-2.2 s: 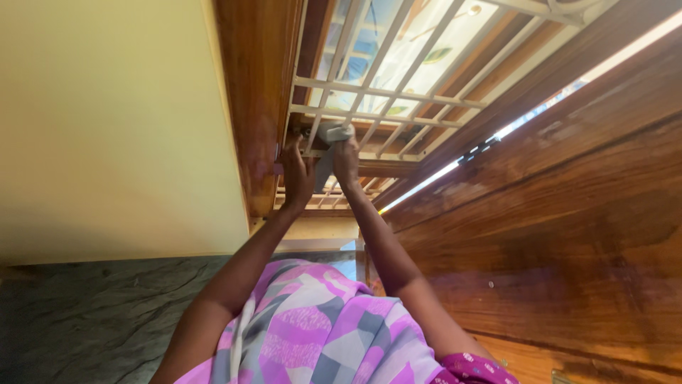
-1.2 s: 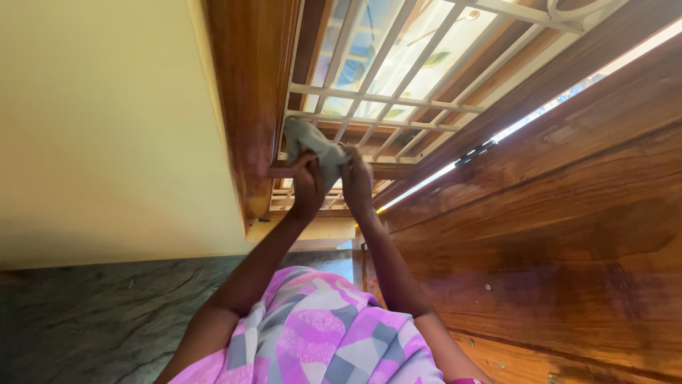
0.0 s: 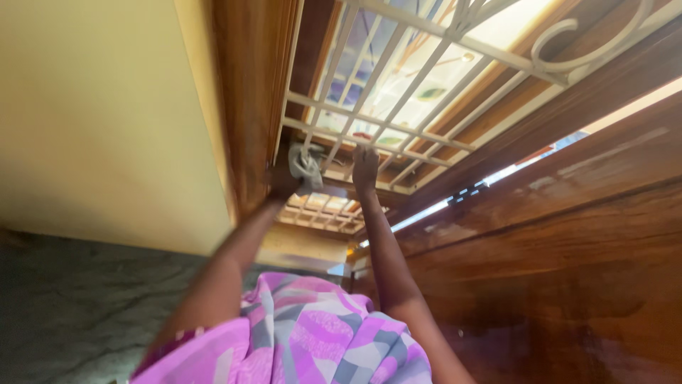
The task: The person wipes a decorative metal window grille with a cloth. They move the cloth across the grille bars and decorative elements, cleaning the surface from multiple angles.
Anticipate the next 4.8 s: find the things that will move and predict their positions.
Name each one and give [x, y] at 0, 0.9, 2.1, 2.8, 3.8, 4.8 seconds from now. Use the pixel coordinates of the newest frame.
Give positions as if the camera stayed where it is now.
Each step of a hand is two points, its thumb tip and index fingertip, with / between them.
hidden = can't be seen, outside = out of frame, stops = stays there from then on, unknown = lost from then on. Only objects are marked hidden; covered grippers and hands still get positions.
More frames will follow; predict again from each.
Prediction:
grey cloth: [305, 167] [273, 158] [295, 169] [338, 148] [335, 166] [387, 163]
left hand: [304, 160]/[299, 147] [264, 161]/[250, 152] [323, 186]/[313, 160] [337, 145]/[337, 142] [346, 172]/[346, 159] [389, 163]/[388, 158]
right hand: [358, 140]/[353, 133] [357, 135]/[351, 131] [358, 136]/[353, 133] [357, 136]/[352, 131] [370, 173]/[371, 168] [398, 180]/[409, 172]

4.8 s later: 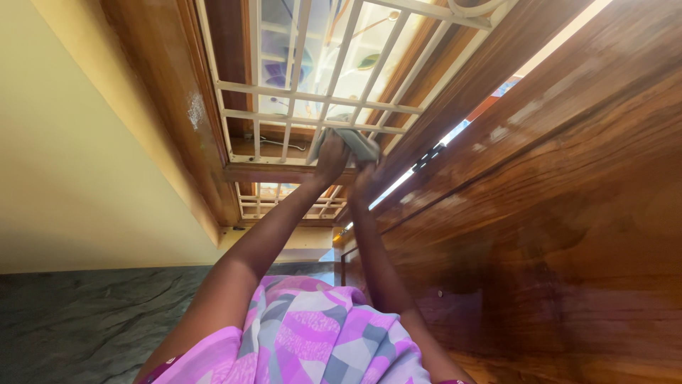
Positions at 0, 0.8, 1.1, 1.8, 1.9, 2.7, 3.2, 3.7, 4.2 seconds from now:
grey cloth: [347, 144] [374, 137] [365, 144] [356, 161] [364, 167] [333, 149] [327, 158] [307, 160] [311, 165]
left hand: [348, 143]/[346, 139] [388, 155]/[390, 134] [359, 152]/[364, 145] [269, 125]/[267, 122] [268, 124]/[271, 126] [265, 130]/[263, 125] [265, 128]/[261, 118] [265, 128]/[264, 124] [273, 133]/[269, 134]
right hand: [361, 159]/[371, 149] [402, 147]/[401, 138] [360, 147]/[361, 140] [352, 153]/[355, 147] [349, 154]/[359, 147] [338, 138]/[339, 134] [321, 151]/[324, 145] [305, 150]/[302, 148] [314, 152]/[313, 151]

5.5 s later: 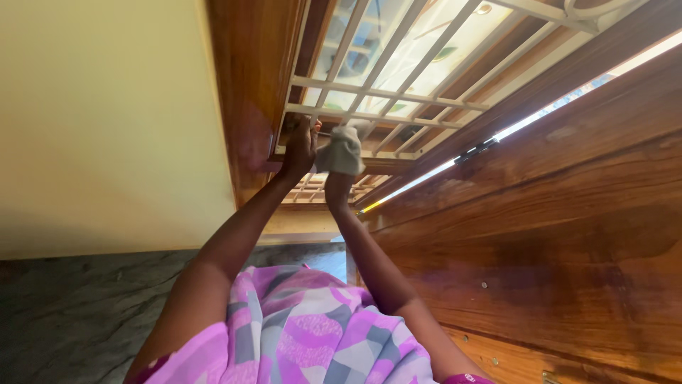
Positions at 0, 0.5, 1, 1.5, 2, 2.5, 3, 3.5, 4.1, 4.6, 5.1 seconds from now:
grey cloth: [341, 151] [310, 137] [304, 140] [342, 175] [313, 151] [308, 157] [337, 164] [343, 171] [354, 162] [373, 165] [397, 169]
left hand: [316, 128]/[315, 124] [300, 150]/[297, 134] [294, 168]/[298, 163] [319, 178]/[319, 178] [300, 167]/[296, 142] [299, 181]/[297, 152] [317, 183]/[320, 158] [327, 184]/[334, 161] [336, 184]/[345, 157] [352, 185]/[362, 157] [373, 184]/[385, 163]
right hand: [341, 148]/[337, 140] [306, 139]/[306, 130] [306, 134]/[298, 129] [351, 183]/[345, 174] [306, 151]/[302, 140] [301, 152]/[301, 148] [329, 169]/[328, 156] [342, 176]/[345, 160] [348, 174]/[349, 157] [362, 172]/[365, 158] [380, 175]/[383, 164]

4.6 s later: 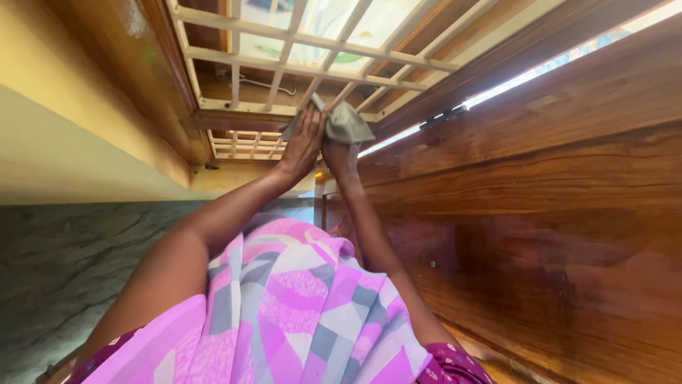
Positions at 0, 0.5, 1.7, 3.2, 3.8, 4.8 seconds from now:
grey cloth: [337, 123] [366, 127] [346, 139] [265, 122] [348, 128] [278, 124]
left hand: [313, 144]/[323, 112] [338, 144]/[352, 121] [313, 151]/[323, 128] [256, 144]/[246, 113] [342, 151]/[355, 127] [276, 156]/[274, 120]
right hand: [323, 131]/[327, 114] [346, 134]/[351, 121] [327, 154]/[337, 139] [281, 142]/[279, 122] [352, 148]/[364, 132] [303, 151]/[301, 134]

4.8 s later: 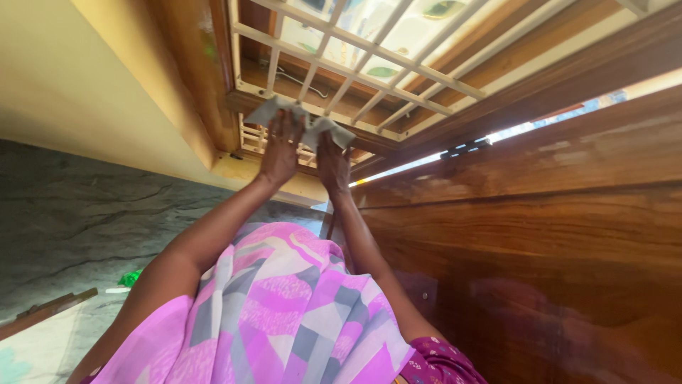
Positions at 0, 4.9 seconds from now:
grey cloth: [303, 121] outside
left hand: [294, 150]/[300, 115] outside
right hand: [320, 152]/[322, 134] outside

